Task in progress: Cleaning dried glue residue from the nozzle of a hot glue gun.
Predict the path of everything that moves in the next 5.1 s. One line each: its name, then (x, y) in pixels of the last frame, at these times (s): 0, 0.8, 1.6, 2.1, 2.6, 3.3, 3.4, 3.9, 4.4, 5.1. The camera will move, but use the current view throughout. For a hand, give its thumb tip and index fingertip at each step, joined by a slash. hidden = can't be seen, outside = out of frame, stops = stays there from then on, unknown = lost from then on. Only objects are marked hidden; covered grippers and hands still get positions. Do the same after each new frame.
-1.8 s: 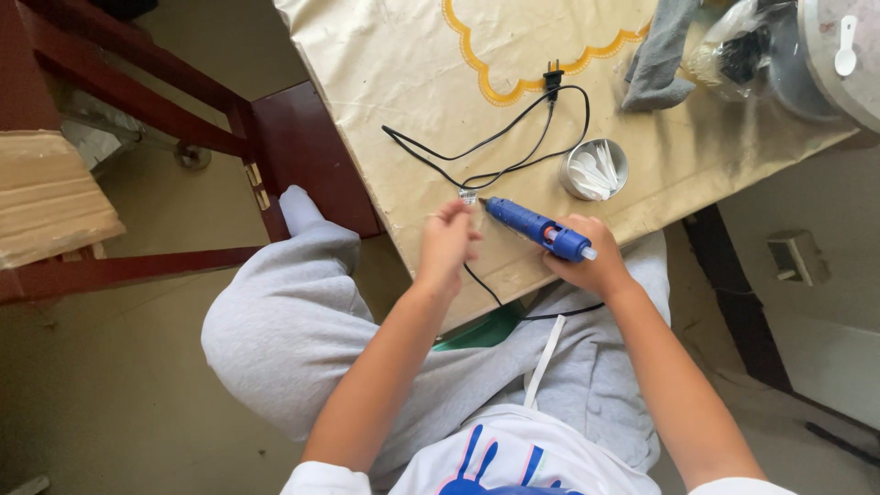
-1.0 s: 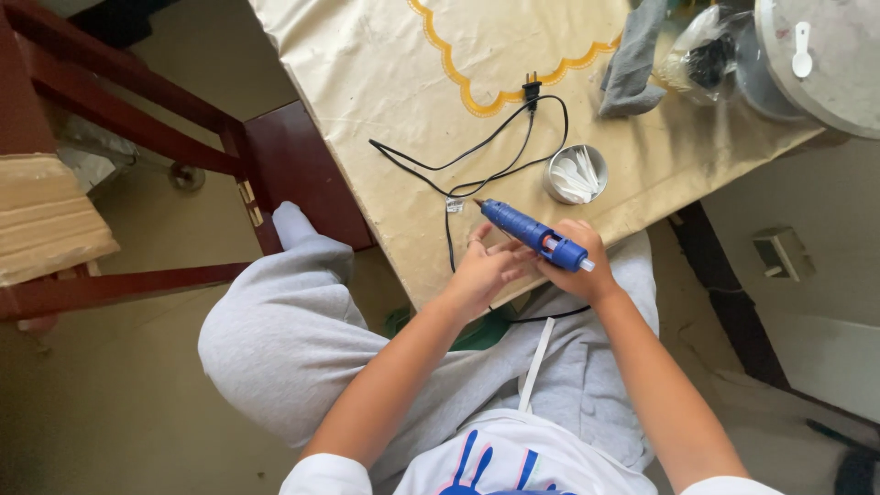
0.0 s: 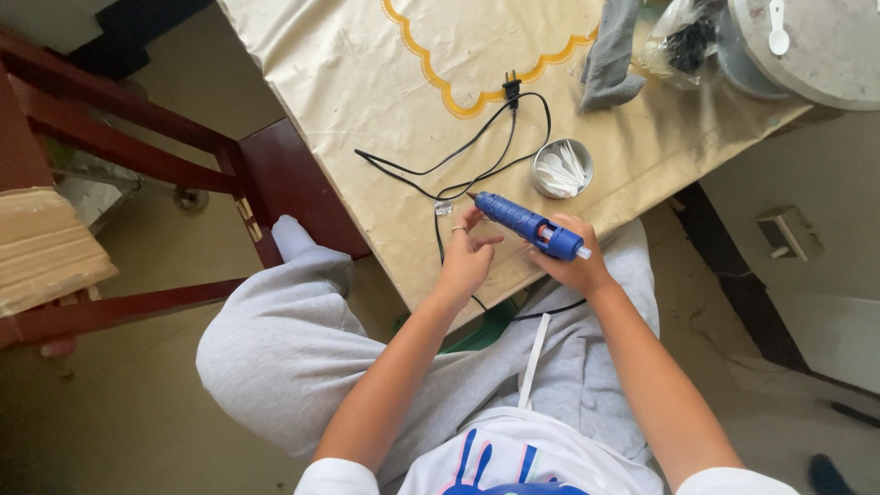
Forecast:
blue hot glue gun with black cord: (529, 227) (542, 235) (573, 257) (567, 259) (573, 258) stops
left hand: (488, 249)/(482, 207) (479, 218)/(484, 203) (497, 260)/(504, 240) (498, 259)/(501, 247) (495, 256)/(498, 247) (484, 236)/(499, 233) (481, 232)/(496, 232) (495, 237)/(493, 231) stops
right hand: (531, 255)/(531, 241) (533, 265)/(530, 250) (580, 295)/(558, 286) (575, 297)/(555, 289) (576, 301)/(553, 286) (574, 297)/(553, 285) stops

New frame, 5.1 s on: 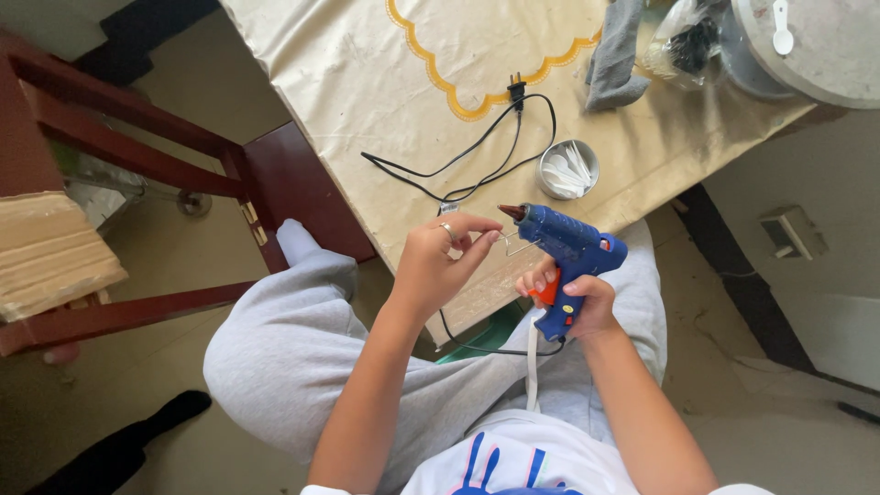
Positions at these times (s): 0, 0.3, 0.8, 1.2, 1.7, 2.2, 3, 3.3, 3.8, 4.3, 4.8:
blue hot glue gun with black cord: (572, 250) (571, 250) (569, 251) (576, 249) (593, 244) (595, 243) (589, 243) (578, 244) (566, 247) (560, 250) (539, 254)
left hand: (495, 236)/(495, 226) (497, 238)/(499, 229) (492, 240)/(492, 234) (483, 226)/(477, 224) (484, 230)/(472, 236) (515, 332)/(523, 291) (511, 306)/(524, 297) (488, 255)/(497, 229) (485, 229)/(490, 200) (497, 230)/(488, 220) (498, 239)/(506, 233)
right hand: (575, 290)/(554, 280) (573, 291)/(554, 281) (570, 290)/(550, 280) (577, 287)/(557, 276) (589, 280)/(570, 267) (590, 277)/(574, 266) (586, 278)/(569, 268) (576, 279)/(559, 271) (555, 285)/(542, 271) (557, 287)/(540, 280) (518, 283)/(513, 274)

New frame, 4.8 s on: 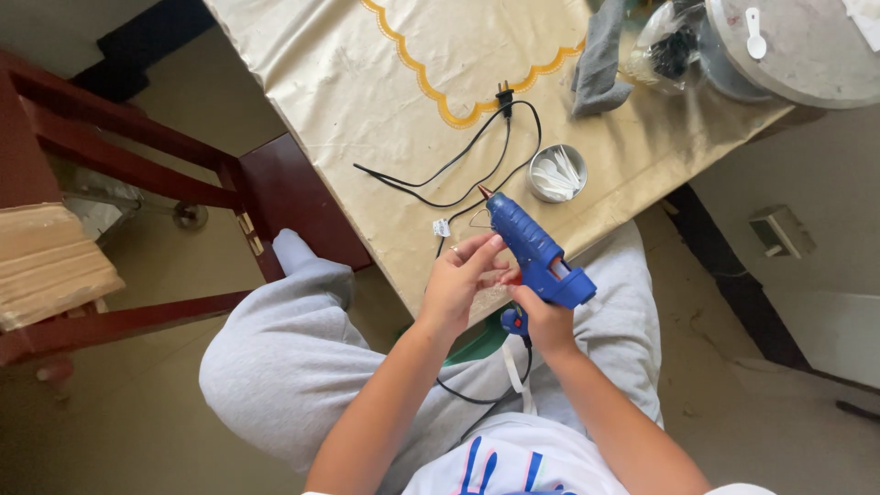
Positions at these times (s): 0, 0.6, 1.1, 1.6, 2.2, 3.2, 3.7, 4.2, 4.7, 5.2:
blue hot glue gun with black cord: (535, 258) (533, 259) (536, 258) (522, 263) (516, 265) (558, 247) (573, 246) (578, 248) (576, 253) (566, 254)
small white label tag: (440, 228) (440, 228) (440, 228) (440, 228) (440, 228) (440, 228) (461, 228) (443, 224) (454, 211) (358, 210)
left hand: (494, 244)/(501, 239) (492, 241)/(499, 238) (493, 245)/(499, 236) (479, 237)/(488, 237) (477, 239)/(485, 240) (463, 230)/(473, 243) (469, 281)/(461, 241) (431, 246)/(428, 235) (448, 215)/(443, 214) (395, 197)/(396, 198)
right hand: (514, 288)/(509, 279) (512, 289)/(510, 278) (515, 285)/(513, 275) (506, 287)/(511, 266) (508, 286)/(516, 272) (536, 279)/(534, 266) (549, 273)/(548, 261) (553, 276)/(553, 265) (555, 282)/(555, 271) (547, 284)/(544, 272)

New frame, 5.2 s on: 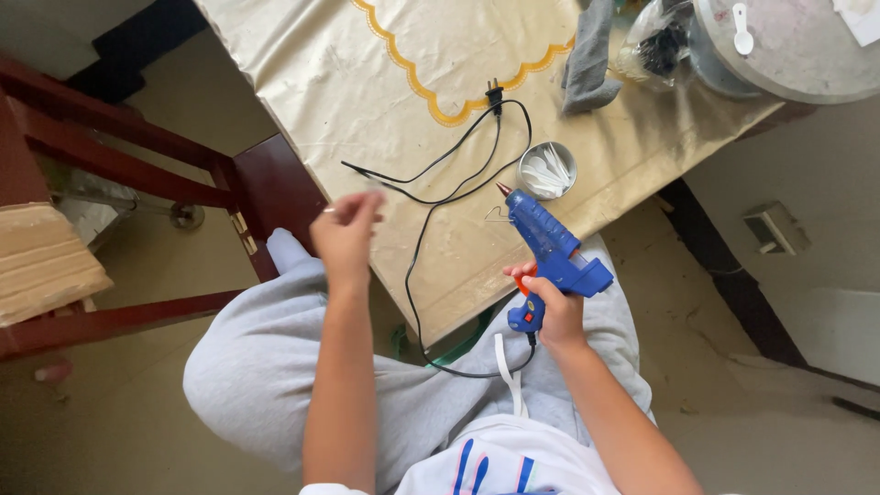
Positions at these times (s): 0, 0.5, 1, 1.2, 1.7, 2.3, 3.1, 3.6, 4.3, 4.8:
blue hot glue gun with black cord: (549, 250) (535, 248) (530, 250) (532, 251) (531, 255) (528, 260) (520, 257) (515, 256) (518, 258) (500, 245)
small white label tag: (345, 209) (226, 210) (251, 194) stops
left hand: (377, 196)/(379, 197) (255, 217)/(241, 206) (375, 211)/(349, 181) (445, 229)/(438, 202) (439, 213)/(448, 192) (443, 210)/(449, 203) (462, 217)/(461, 234) (462, 224)/(448, 240) (458, 221)/(456, 235) (371, 198)/(386, 188)
right hand: (530, 280)/(527, 268) (518, 280)/(516, 269) (515, 283)/(511, 272) (515, 287)/(510, 274) (515, 294)/(507, 282) (512, 300)/(502, 283) (505, 296)/(500, 285) (504, 296)/(493, 281) (506, 297)/(497, 284) (509, 272)/(509, 255)

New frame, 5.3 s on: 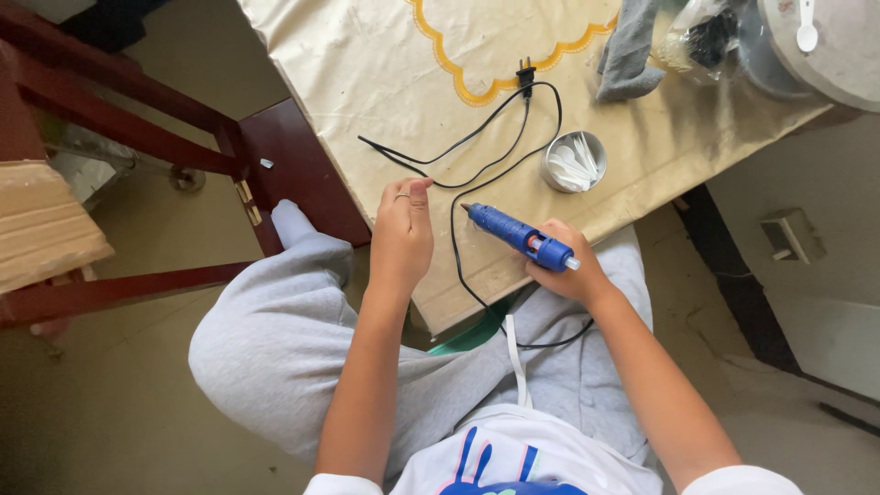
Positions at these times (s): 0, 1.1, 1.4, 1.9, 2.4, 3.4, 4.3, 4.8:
left hand: (417, 181)/(431, 190) (455, 236)/(445, 217) (468, 247)/(466, 228) (461, 236)/(454, 205) (460, 207)/(463, 198) (459, 207)/(464, 202) (454, 204)/(444, 188) (466, 216)/(459, 181)

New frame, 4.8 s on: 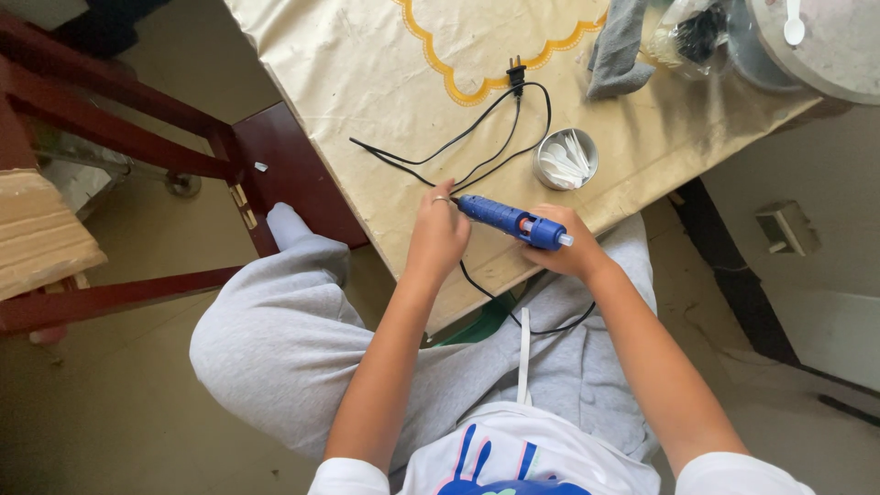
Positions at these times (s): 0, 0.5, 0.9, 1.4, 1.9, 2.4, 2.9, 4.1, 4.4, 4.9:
left hand: (459, 215)/(451, 180) (468, 226)/(472, 194) (472, 227)/(474, 196) (471, 227)/(477, 199) (439, 213)/(451, 175) (464, 228)/(469, 195) (468, 230)/(471, 200) (471, 232)/(473, 199) (469, 236)/(483, 190) (470, 233)/(479, 175)

